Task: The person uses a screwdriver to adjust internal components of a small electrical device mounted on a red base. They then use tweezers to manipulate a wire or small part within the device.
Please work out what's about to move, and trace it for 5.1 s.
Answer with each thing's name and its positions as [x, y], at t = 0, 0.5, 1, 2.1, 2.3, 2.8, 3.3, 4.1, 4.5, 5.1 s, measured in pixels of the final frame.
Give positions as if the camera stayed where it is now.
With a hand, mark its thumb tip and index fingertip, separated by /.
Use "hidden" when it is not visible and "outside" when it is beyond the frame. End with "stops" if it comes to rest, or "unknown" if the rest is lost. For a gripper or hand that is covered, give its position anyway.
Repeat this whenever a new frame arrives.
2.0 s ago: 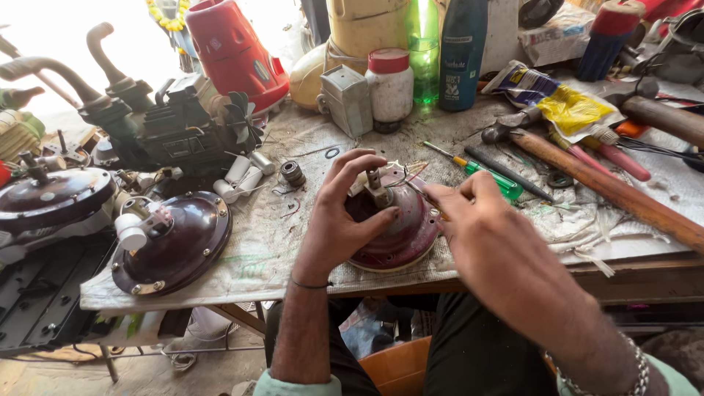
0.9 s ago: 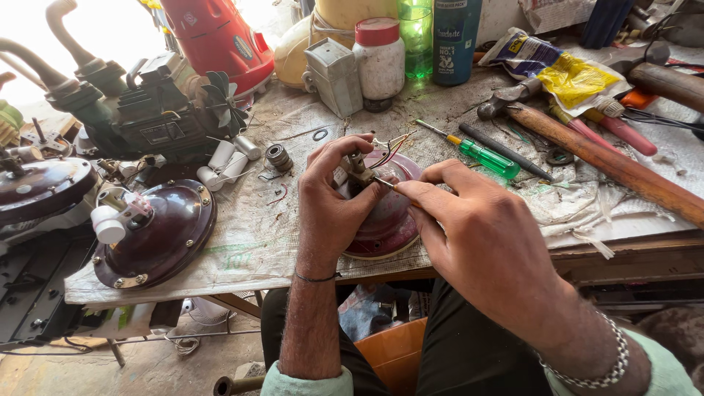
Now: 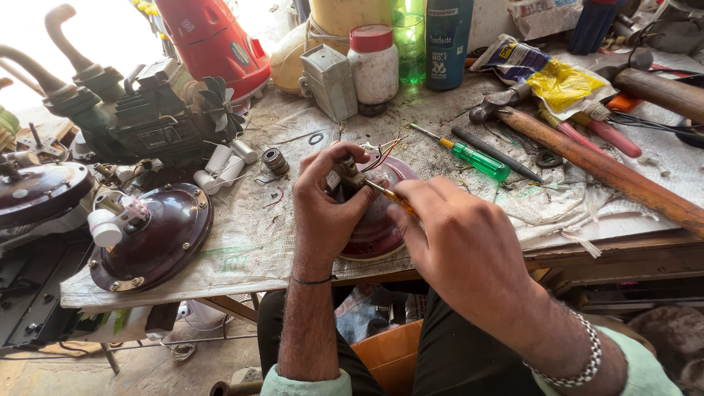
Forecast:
orange-handled screwdriver: [400, 201] [392, 197] [395, 198] [401, 203] [397, 196] [399, 199] [397, 199] [396, 199] [396, 197] [413, 186]
left hand: [379, 186]/[363, 154] [375, 187]/[359, 151] [373, 189]/[359, 151] [373, 189]/[357, 152] [372, 189]/[357, 152] [375, 187]/[357, 153] [375, 187]/[356, 153] [376, 187]/[357, 153] [375, 188]/[357, 155] [374, 191]/[347, 140]
right hand: [394, 214]/[401, 190] [398, 217]/[398, 186] [398, 214]/[400, 193] [402, 222]/[400, 190] [402, 219]/[393, 190] [398, 215]/[398, 190] [400, 219]/[399, 192] [398, 217]/[398, 192] [405, 220]/[394, 193] [391, 184]/[396, 164]

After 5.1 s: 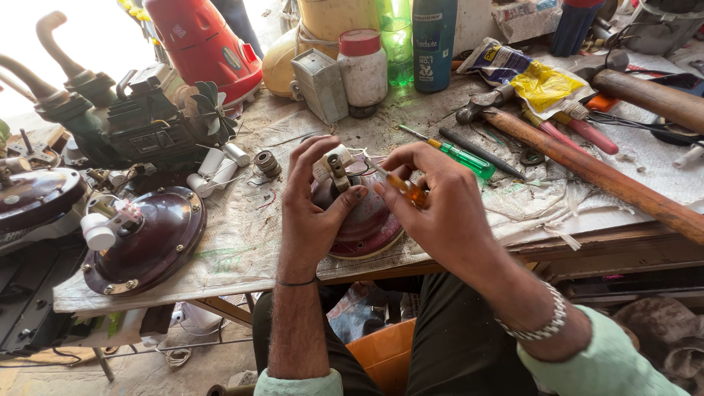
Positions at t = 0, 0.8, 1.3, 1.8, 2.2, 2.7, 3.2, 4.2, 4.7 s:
orange-handled screwdriver: [403, 186] [372, 185] [367, 200] [369, 197] [369, 197] [369, 196] [375, 182] [427, 184] [403, 190]
left hand: [366, 192]/[338, 142] [354, 197]/[345, 148] [346, 193]/[340, 144] [346, 194]/[340, 149] [349, 195]/[339, 150] [353, 198]/[340, 150] [363, 200]/[349, 151] [368, 190]/[370, 163] [360, 189]/[368, 160]
right hand: [381, 185]/[386, 165] [364, 188]/[361, 172] [360, 193]/[354, 174] [362, 195]/[357, 176] [361, 194]/[356, 176] [362, 197]/[354, 176] [377, 185]/[359, 165] [414, 193]/[415, 168] [396, 205]/[394, 178]

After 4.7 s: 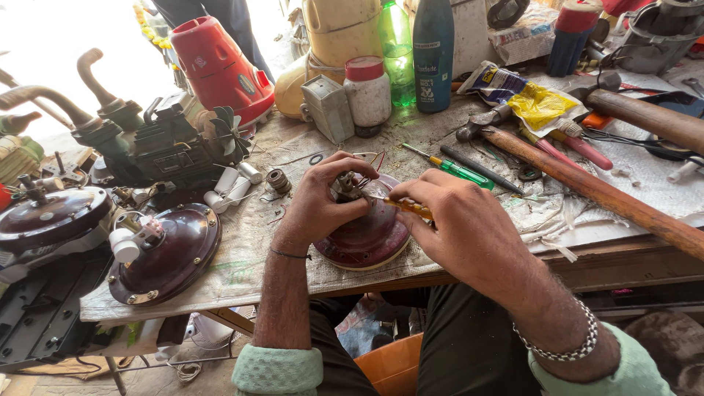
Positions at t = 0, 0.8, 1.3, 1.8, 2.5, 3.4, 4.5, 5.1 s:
orange-handled screwdriver: [406, 206] [411, 176] [409, 174] [422, 171] [426, 171] [395, 213] [436, 176] [399, 208]
left hand: [366, 205]/[373, 177] [372, 185]/[362, 155] [367, 172]/[359, 175] [378, 161]/[373, 162] [376, 191]/[379, 179] [365, 206]/[356, 173] [367, 206]/[355, 170] [363, 206]/[343, 163]
right hand: [399, 220]/[398, 194] [387, 192]/[388, 150] [384, 189]/[380, 160] [389, 184]/[393, 166] [390, 193]/[400, 150] [391, 223]/[393, 203] [411, 185]/[421, 165] [379, 209]/[368, 191]

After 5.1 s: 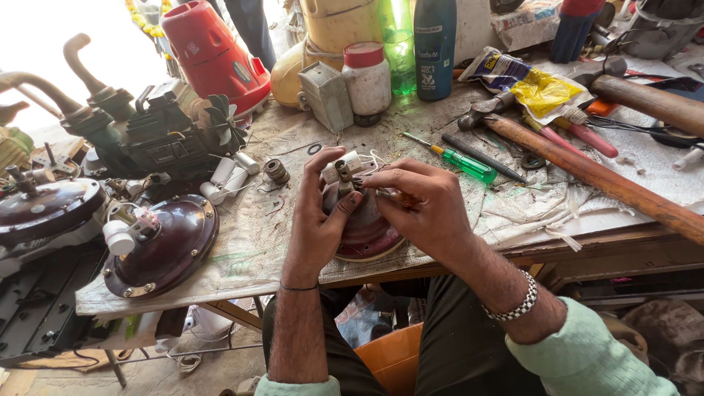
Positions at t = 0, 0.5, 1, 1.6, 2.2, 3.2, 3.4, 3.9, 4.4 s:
orange-handled screwdriver: [399, 198] [390, 204] [390, 202] [392, 203] [382, 206] [382, 205] [382, 199] [393, 185] [400, 185]
left hand: [363, 197]/[342, 152] [355, 198]/[346, 157] [354, 198]/[347, 158] [356, 197]/[347, 154] [349, 199]/[343, 154] [353, 202]/[340, 158] [357, 203]/[341, 158] [353, 197]/[330, 154] [359, 204]/[355, 190]
right hand: [379, 199]/[368, 181] [376, 204]/[364, 179] [375, 200]/[363, 177] [370, 199]/[362, 178] [360, 201]/[359, 184] [366, 198]/[358, 178] [367, 195]/[358, 175] [365, 194]/[363, 184] [368, 200]/[366, 191]

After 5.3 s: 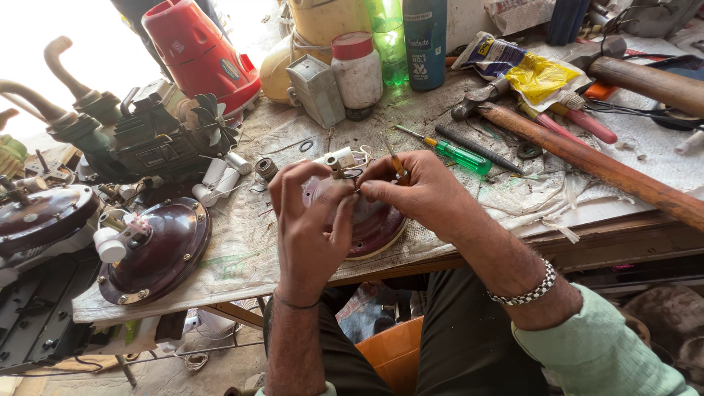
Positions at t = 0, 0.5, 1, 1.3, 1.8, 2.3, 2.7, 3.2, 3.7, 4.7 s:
orange-handled screwdriver: [397, 166] [378, 187] [375, 199] [375, 199] [375, 199] [371, 199] [384, 183] [399, 197] [390, 198] [387, 192]
left hand: [351, 199]/[351, 185] [346, 199]/[330, 151] [346, 198]/[332, 153] [344, 196]/[329, 153] [346, 197]/[329, 155] [344, 203]/[331, 152] [355, 201]/[351, 155] [362, 190]/[351, 158] [365, 196]/[356, 157] [358, 191]/[362, 163]
right hand: [367, 187]/[361, 186] [350, 189]/[358, 179] [352, 198]/[354, 182] [352, 198]/[353, 181] [351, 196]/[353, 180] [360, 197]/[352, 176] [359, 189]/[356, 165] [393, 212]/[391, 186] [390, 213]/[380, 187] [387, 196]/[390, 170]

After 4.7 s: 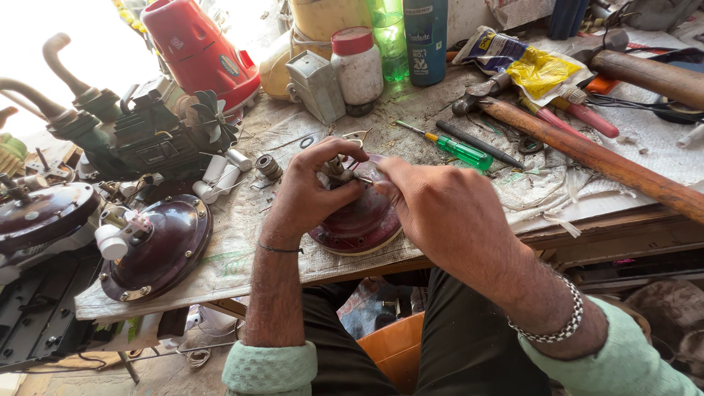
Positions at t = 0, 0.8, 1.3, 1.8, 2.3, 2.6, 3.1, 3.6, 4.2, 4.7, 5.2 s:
left hand: [359, 187]/[363, 158] [360, 185]/[363, 158] [359, 186]/[364, 156] [358, 185]/[363, 154] [360, 186]/[367, 154] [360, 186]/[366, 154] [359, 187]/[364, 155] [360, 180]/[342, 146] [362, 181]/[348, 144] stops
right hand: [388, 191]/[390, 166] [380, 193]/[405, 190] [383, 202]/[402, 178] [387, 198]/[406, 191] [387, 196]/[399, 184] [388, 206]/[390, 185] [377, 202]/[387, 179] [389, 200]/[378, 180] [383, 197]/[382, 177] [402, 197]/[385, 169] [397, 198]/[386, 181]

